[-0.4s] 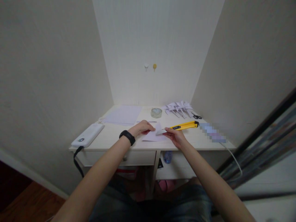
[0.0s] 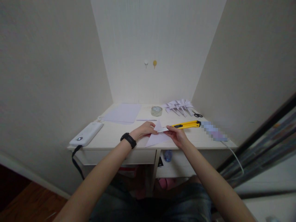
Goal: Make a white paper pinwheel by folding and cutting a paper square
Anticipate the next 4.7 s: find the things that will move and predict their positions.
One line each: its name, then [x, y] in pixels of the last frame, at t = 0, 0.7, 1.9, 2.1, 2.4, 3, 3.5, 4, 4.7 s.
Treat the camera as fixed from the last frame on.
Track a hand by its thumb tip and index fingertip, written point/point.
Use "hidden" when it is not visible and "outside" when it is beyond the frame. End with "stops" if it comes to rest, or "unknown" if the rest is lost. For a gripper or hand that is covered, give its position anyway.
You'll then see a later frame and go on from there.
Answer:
yellow utility knife: [183, 126] [182, 128] [188, 132] stops
right hand: [166, 127]/[169, 127] [165, 131]/[165, 130] [166, 134]/[167, 134] stops

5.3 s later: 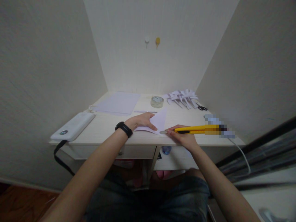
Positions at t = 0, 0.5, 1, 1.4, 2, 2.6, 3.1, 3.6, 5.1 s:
yellow utility knife: [194, 129] [194, 129] [194, 129] [193, 136] [193, 134] [197, 130] [195, 128] [188, 120] [191, 122]
folded white paper triangle: [156, 124] [156, 124] [156, 123] [155, 123] [155, 124] [154, 125] [152, 125] hidden [152, 134]
left hand: [156, 131]/[161, 124] [156, 131]/[161, 122] [156, 131]/[160, 123] [156, 129]/[161, 120] [155, 131]/[160, 123] [156, 128]/[160, 120] [158, 125]/[159, 120] unknown
right hand: [167, 130]/[168, 132] [168, 131]/[168, 132] [168, 131]/[167, 132] [166, 131]/[165, 133] [166, 135]/[164, 134] [170, 127]/[171, 127] [168, 124]/[168, 125] [167, 121]/[168, 121] [172, 119]/[174, 119]

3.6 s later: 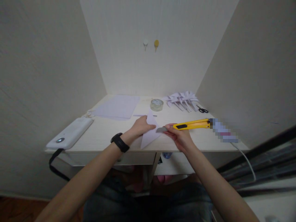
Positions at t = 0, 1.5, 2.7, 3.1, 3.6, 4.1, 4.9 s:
yellow utility knife: [189, 126] [192, 127] [186, 121] [182, 122] [191, 125] [190, 126] [185, 119]
right hand: [167, 126]/[168, 126] [172, 125]/[175, 124] [169, 126]/[170, 126] [166, 130]/[167, 129] [165, 128]/[165, 128] [164, 128]/[164, 129] [167, 127]/[168, 126]

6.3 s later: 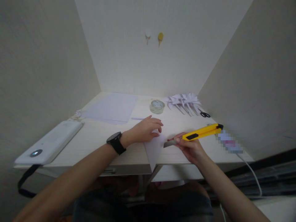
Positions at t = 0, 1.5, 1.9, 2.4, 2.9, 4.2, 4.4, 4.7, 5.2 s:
yellow utility knife: [198, 134] [199, 124] [201, 138] [200, 139] [200, 139] [201, 142] [200, 142] [200, 140] [200, 138]
folded white paper triangle: [154, 146] [152, 139] [152, 140] [151, 142] hidden [148, 147] stops
left hand: [158, 133]/[159, 133] [156, 137]/[156, 129] [156, 136]/[156, 130] [154, 138]/[151, 118] unknown
right hand: [177, 140]/[176, 138] [173, 131]/[173, 130] [170, 135]/[169, 136] [169, 136]/[168, 137] [169, 137]/[168, 138] [169, 140]/[168, 140] [169, 141]/[168, 141] [169, 139]/[168, 140] [168, 135]/[167, 136]

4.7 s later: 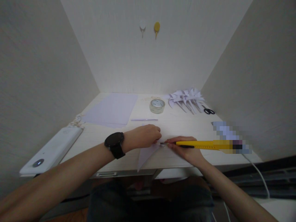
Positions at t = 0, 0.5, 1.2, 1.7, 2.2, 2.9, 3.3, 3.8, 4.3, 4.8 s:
folded white paper triangle: [148, 150] [148, 149] [148, 149] [148, 149] [148, 149] [150, 146] [150, 143] stops
left hand: [155, 140]/[154, 142] [155, 140]/[154, 142] [156, 140]/[154, 143] [156, 139]/[155, 143] [155, 139]/[155, 143] [146, 129]/[143, 125] [152, 129]/[148, 125] [155, 138]/[154, 136] [155, 138]/[155, 135] [155, 138]/[155, 134]

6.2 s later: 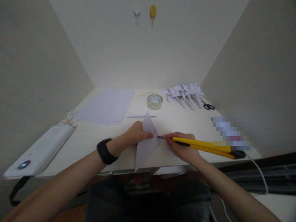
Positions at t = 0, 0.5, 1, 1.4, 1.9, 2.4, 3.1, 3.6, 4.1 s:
yellow utility knife: [200, 146] [201, 146] [205, 153] [203, 158] [207, 164] [209, 162] [201, 171] [201, 162] [201, 152]
folded white paper triangle: [147, 140] [147, 140] [147, 141] [147, 140] [145, 139] [146, 138] [148, 134] [146, 137] [147, 138]
right hand: [167, 138]/[165, 139] [166, 138]/[165, 140] [168, 138]/[165, 138] [168, 139]/[165, 138] [170, 143]/[164, 144] [168, 137]/[165, 136] [166, 143]/[162, 140] [165, 141]/[161, 139] [165, 138]/[163, 138]

